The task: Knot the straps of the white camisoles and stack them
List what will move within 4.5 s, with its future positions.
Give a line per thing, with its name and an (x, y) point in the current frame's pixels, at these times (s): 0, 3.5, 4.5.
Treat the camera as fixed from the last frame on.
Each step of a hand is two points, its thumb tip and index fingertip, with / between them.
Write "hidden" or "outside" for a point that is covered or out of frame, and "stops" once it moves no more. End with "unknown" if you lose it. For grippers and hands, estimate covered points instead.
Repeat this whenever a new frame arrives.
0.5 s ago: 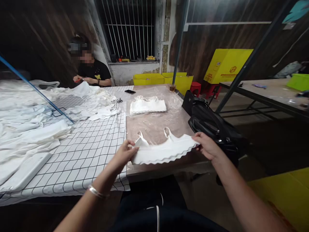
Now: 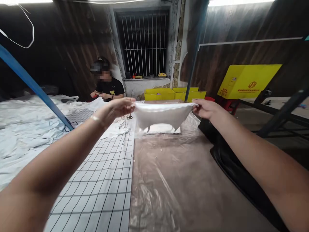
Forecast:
white camisole: (163, 115) (158, 128) (158, 128)
white camisole: hidden (154, 186) (165, 158)
left hand: (134, 104)/(135, 98) outside (135, 164)/(139, 163)
right hand: (192, 102)/(195, 101) outside (169, 138)/(174, 137)

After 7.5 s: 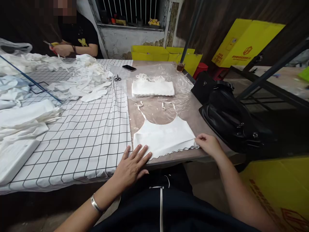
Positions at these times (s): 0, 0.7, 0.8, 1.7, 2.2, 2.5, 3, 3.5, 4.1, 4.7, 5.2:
white camisole: (164, 138) (164, 140) (164, 138) (167, 138) (171, 133) (168, 139) (166, 134) (166, 137) (165, 138) (167, 139) (168, 139)
left hand: (150, 169)/(152, 153) (156, 158)/(153, 141) (160, 155)/(158, 137) (143, 114)/(157, 120) (154, 117)/(159, 120) (154, 119)/(160, 121) (148, 112)/(152, 114) (151, 131)/(147, 129) (151, 133)/(149, 133) stops
right hand: (195, 140)/(195, 142) (139, 115)/(142, 111) (138, 112)/(141, 111) (150, 108)/(151, 102) (154, 127)/(151, 128) (150, 125)/(150, 129) (167, 152)/(167, 158) (161, 108)/(161, 108) (154, 120)/(157, 120) (149, 128)/(151, 128) (149, 128)/(152, 129)

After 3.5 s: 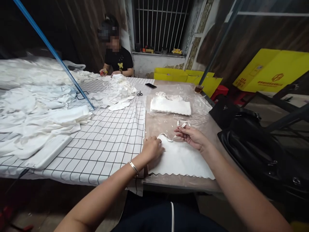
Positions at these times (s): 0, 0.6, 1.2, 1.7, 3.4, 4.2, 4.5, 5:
white camisole: (179, 158) (177, 159) (179, 160) (179, 161) (176, 154) (176, 155) (177, 152) (184, 160)
left hand: (164, 148)/(161, 145) (164, 151)/(161, 150) (165, 149)/(164, 151) (164, 150)/(162, 152) (203, 185)/(205, 171) (209, 183)/(212, 172) (209, 175)/(210, 170) (194, 135)/(201, 138)
right hand: (177, 128)/(178, 127) (169, 138)/(172, 139) (163, 145)/(165, 146) (163, 145)/(165, 147) unknown

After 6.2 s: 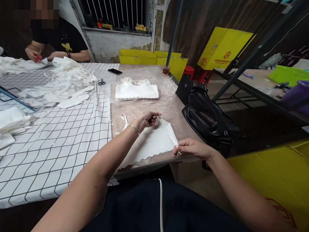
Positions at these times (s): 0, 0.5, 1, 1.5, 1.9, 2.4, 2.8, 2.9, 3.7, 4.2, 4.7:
white camisole: (150, 143) (151, 142) (150, 145) (150, 147) (150, 147) (146, 141) (146, 143) (146, 144) (135, 55) (139, 91) (137, 91)
left hand: (159, 115)/(160, 115) (154, 136)/(151, 132) (156, 135)/(154, 136) (156, 135)/(154, 137) (155, 134)/(154, 137) (163, 163)/(164, 148) (130, 147)/(124, 146) (121, 149)/(113, 155) (108, 50)/(105, 45) (124, 95)/(121, 91) (100, 85)/(96, 87)
right hand: (175, 148)/(173, 154) (168, 123)/(169, 124) (155, 126)/(156, 127) (154, 131)/(155, 132) (157, 132)/(157, 132) (155, 113)/(156, 111) unknown

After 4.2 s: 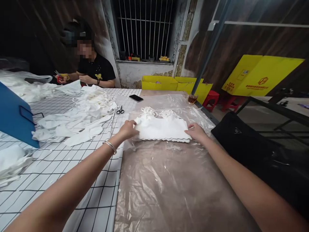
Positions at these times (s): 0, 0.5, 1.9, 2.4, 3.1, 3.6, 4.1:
white camisole: hidden hidden outside hidden (190, 153) outside outside
left hand: (142, 133)/(140, 126) (116, 119)/(112, 119) outside/(55, 188) unknown
right hand: (181, 131)/(184, 128) (177, 138)/(175, 127) (13, 187)/(42, 174) unknown

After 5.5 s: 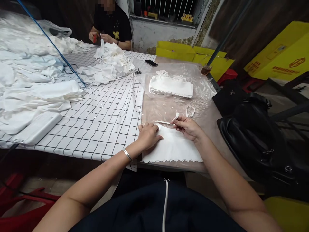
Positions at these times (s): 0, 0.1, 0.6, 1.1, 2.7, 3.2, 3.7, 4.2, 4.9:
white camisole: (171, 146) (171, 146) (175, 147) (175, 147) (169, 141) (173, 139) (176, 149) (178, 149) (179, 149)
right hand: (172, 121)/(173, 121) (170, 122)/(172, 123) (167, 133)/(168, 135) (166, 134)/(166, 136) (182, 110)/(186, 110) (198, 86)/(200, 80) (212, 139)/(204, 135) (193, 140)/(193, 135) (194, 132)/(197, 127)

